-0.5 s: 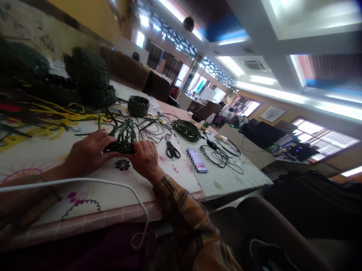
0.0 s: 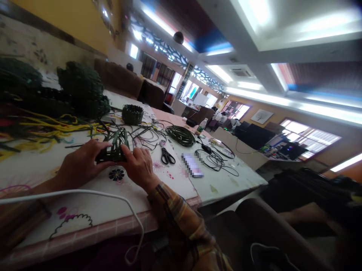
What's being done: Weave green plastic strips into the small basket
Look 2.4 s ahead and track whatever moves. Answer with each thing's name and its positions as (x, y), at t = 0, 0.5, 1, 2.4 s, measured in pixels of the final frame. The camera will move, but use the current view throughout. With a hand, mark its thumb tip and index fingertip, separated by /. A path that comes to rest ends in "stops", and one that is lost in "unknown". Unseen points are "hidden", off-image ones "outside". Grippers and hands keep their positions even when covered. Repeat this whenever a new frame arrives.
right hand: (117, 160)/(122, 145) (117, 160)/(122, 146) (115, 161)/(128, 155) (116, 160)/(126, 154)

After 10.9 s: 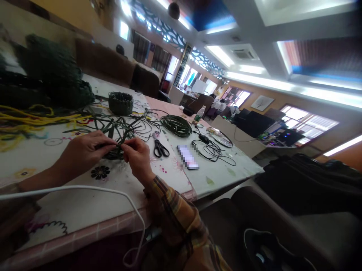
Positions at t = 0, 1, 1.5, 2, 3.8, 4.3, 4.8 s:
partly woven green plastic basket: (116, 145) (114, 146) (116, 146) (113, 147) (109, 136) (106, 139) (102, 146)
left hand: (115, 145)/(117, 145) (115, 147)/(108, 144) (115, 149)/(111, 149) (111, 149)/(106, 150) (87, 130)/(86, 121) (96, 142)/(95, 132) (99, 147)/(99, 133)

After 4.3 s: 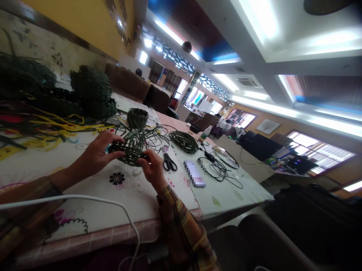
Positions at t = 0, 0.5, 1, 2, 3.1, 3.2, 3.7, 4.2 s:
partly woven green plastic basket: (130, 148) (126, 154) (126, 154) (128, 151) (130, 155) stops
left hand: (124, 150)/(123, 142) (125, 155)/(125, 143) (126, 156)/(124, 147) (125, 156)/(121, 143) (128, 156)/(128, 148) (128, 156)/(128, 149) (128, 157)/(126, 151) (131, 158)/(128, 148)
right hand: (139, 157)/(141, 158) (136, 157)/(139, 157) (132, 159)/(138, 155) (135, 158)/(138, 149) (134, 157)/(137, 153) (133, 158)/(137, 153) (132, 159)/(135, 155) (129, 159)/(132, 151)

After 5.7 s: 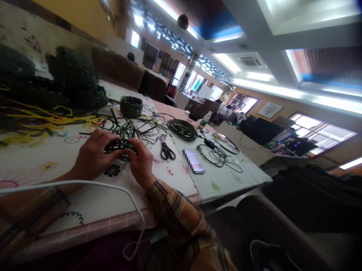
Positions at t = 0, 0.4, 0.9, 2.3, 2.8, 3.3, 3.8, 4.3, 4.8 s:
partly woven green plastic basket: (122, 145) (123, 145) (124, 146) (125, 136) (120, 137) (122, 130) (117, 135) (121, 134) (119, 128)
left hand: (125, 150)/(120, 139) (125, 148)/(121, 139) (125, 148)/(122, 141) (106, 137)/(100, 121) (107, 140)/(104, 130) (98, 134)/(92, 116) (103, 138)/(101, 129) (104, 137)/(102, 131) (95, 127)/(91, 128)
right hand: (127, 148)/(127, 140) (127, 148)/(127, 141) (128, 150)/(127, 143) (138, 144)/(142, 135) (135, 147)/(137, 141) (142, 141)/(145, 137) (139, 142)/(140, 139) (140, 142)/(142, 138) (136, 146)/(140, 138)

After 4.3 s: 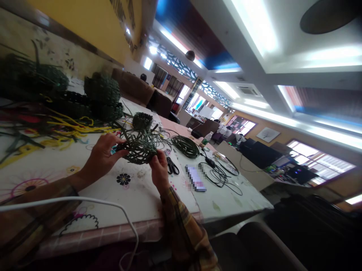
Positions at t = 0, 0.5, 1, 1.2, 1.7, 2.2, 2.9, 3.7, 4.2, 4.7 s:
partly woven green plastic basket: (139, 147) (139, 142) (135, 143) (136, 143) (140, 153) (137, 152) (139, 153) stops
left hand: (127, 149)/(125, 143) (122, 139)/(117, 139) (119, 142)/(127, 137) (118, 142)/(122, 142) (140, 161)/(143, 151) (134, 160)/(134, 159) (132, 160)/(131, 158) unknown
right hand: (154, 155)/(154, 152) (150, 159)/(154, 152) (146, 161)/(148, 154) (143, 159)/(144, 154) (138, 160)/(141, 151) (137, 162)/(138, 154) (150, 155)/(151, 155) (136, 163)/(138, 170) (134, 166)/(132, 168) (139, 162)/(138, 165)

